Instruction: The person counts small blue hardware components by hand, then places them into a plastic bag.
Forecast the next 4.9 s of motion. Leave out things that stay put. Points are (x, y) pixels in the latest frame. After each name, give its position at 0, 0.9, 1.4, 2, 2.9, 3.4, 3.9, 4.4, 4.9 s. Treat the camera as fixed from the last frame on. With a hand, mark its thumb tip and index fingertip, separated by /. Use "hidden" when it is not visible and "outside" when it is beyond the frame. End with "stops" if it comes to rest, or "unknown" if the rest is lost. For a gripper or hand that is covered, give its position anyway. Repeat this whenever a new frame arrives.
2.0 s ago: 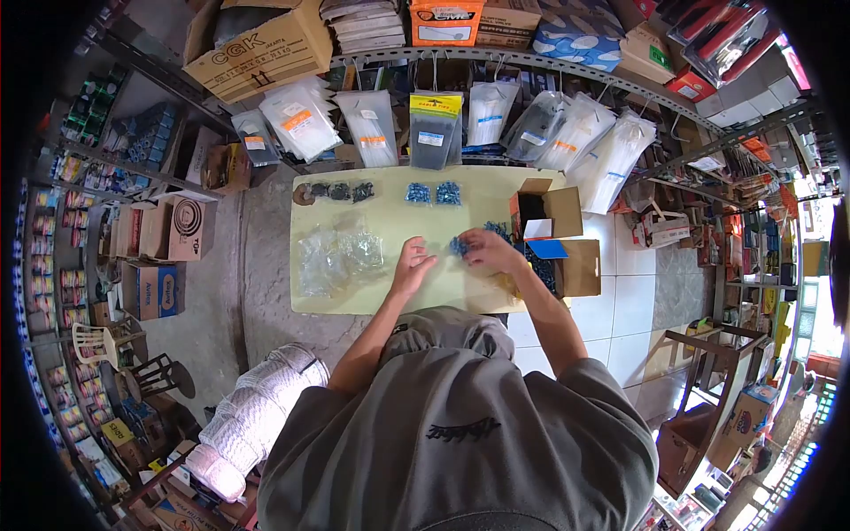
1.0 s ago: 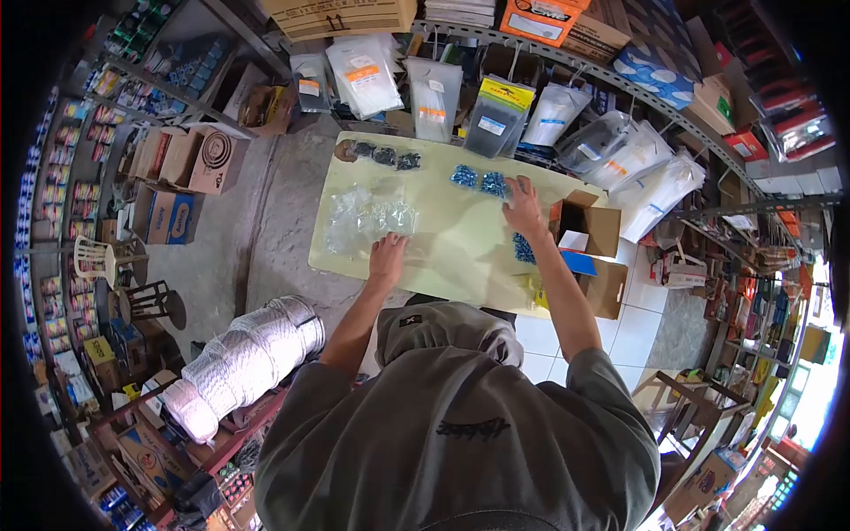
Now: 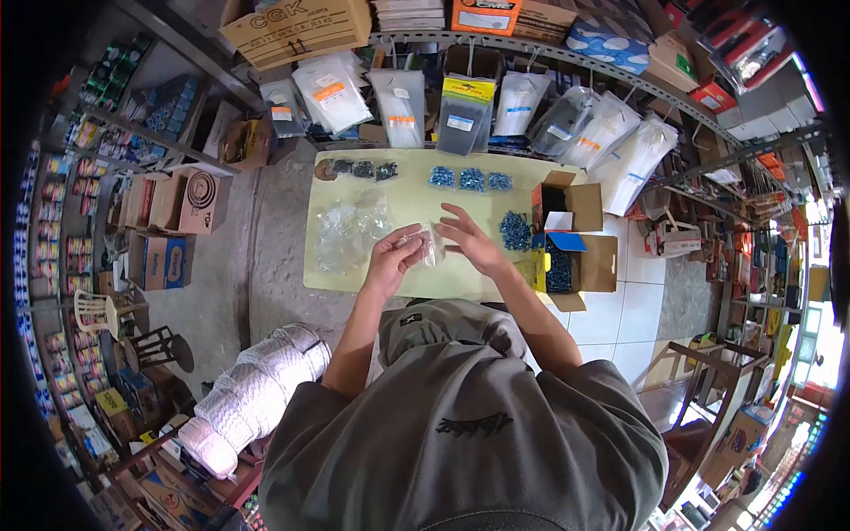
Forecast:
small empty clear plastic bag: (424, 246) (453, 236) (461, 239) (469, 238) (466, 243) (457, 236) (471, 230) (477, 224) (473, 216)
left hand: (414, 240)/(417, 226) (451, 242)/(451, 233) (459, 241)/(461, 236) (460, 239)/(468, 237) (454, 232)/(457, 222) (452, 211)/(440, 218) (469, 224)/(458, 213) (459, 219)/(454, 212) (461, 224)/(463, 214)
right hand: (443, 226)/(446, 210) (456, 241)/(459, 224) (461, 254)/(464, 229) (468, 246)/(474, 223) (486, 235)/(481, 222) (462, 234)/(459, 232) (490, 223)/(483, 226) (487, 225)/(487, 208) (485, 225)/(489, 212)

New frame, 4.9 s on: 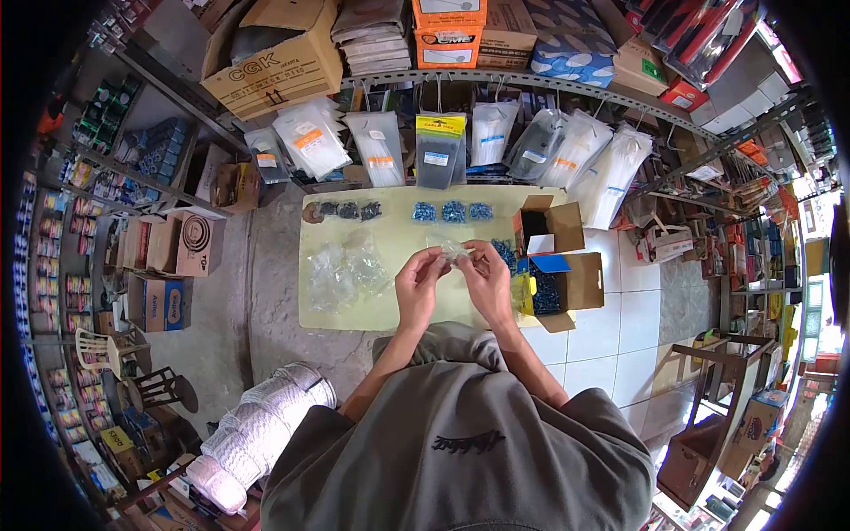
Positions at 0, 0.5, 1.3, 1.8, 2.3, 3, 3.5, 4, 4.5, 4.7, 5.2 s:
small empty clear plastic bag: (450, 251) (436, 262) (441, 273) (443, 269) (459, 275) (453, 280) (448, 274) (451, 270) (453, 271) (453, 269) (457, 277)
left hand: (439, 260)/(440, 250) (418, 256)/(421, 249) (427, 271)/(423, 247) (426, 277)/(421, 253) (441, 282)/(439, 270) (432, 288)/(429, 283) (433, 277)/(431, 261) (432, 268)/(433, 263) (430, 270)/(433, 270) (434, 274)/(436, 272) (437, 284)/(444, 266)
right hand: (462, 258)/(465, 245) (447, 266)/(441, 263) (461, 272)/(453, 273) (461, 269)/(448, 267) (471, 272)/(458, 275) (467, 275)/(467, 278) (468, 277)/(464, 264) (467, 280)/(482, 242) (470, 276)/(489, 237) (469, 272)/(489, 239) (473, 270)/(486, 245)

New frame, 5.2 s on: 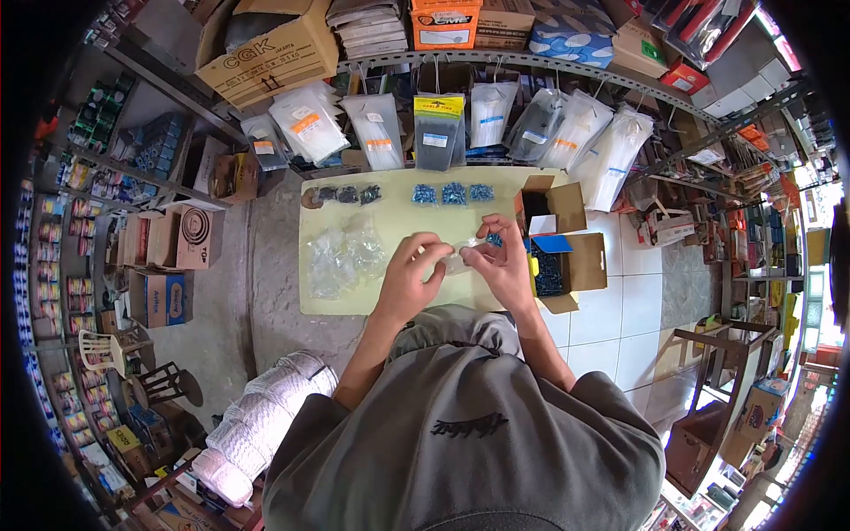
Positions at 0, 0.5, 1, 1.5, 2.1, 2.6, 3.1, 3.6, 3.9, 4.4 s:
small empty clear plastic bag: (458, 256) (457, 251) (454, 251) (449, 248) (457, 244) (448, 250) (446, 246) (466, 295) (460, 307) (461, 348)
left hand: (439, 264)/(445, 244) (430, 262)/(435, 256) (434, 257)/(433, 249) (430, 253)/(425, 244) (449, 268)/(444, 255) (443, 254)/(443, 251) (436, 240)/(438, 243) (454, 291)/(454, 283) (447, 307)/(450, 299) (440, 349)/(440, 339)
right hand: (474, 249)/(488, 223) (477, 251)/(496, 220) (472, 256)/(497, 216) (464, 264)/(480, 224) (476, 252)/(487, 223) (464, 262)/(480, 219) (460, 260)/(478, 213) (484, 279)/(460, 265) (490, 291)/(464, 288) (505, 325)/(481, 327)

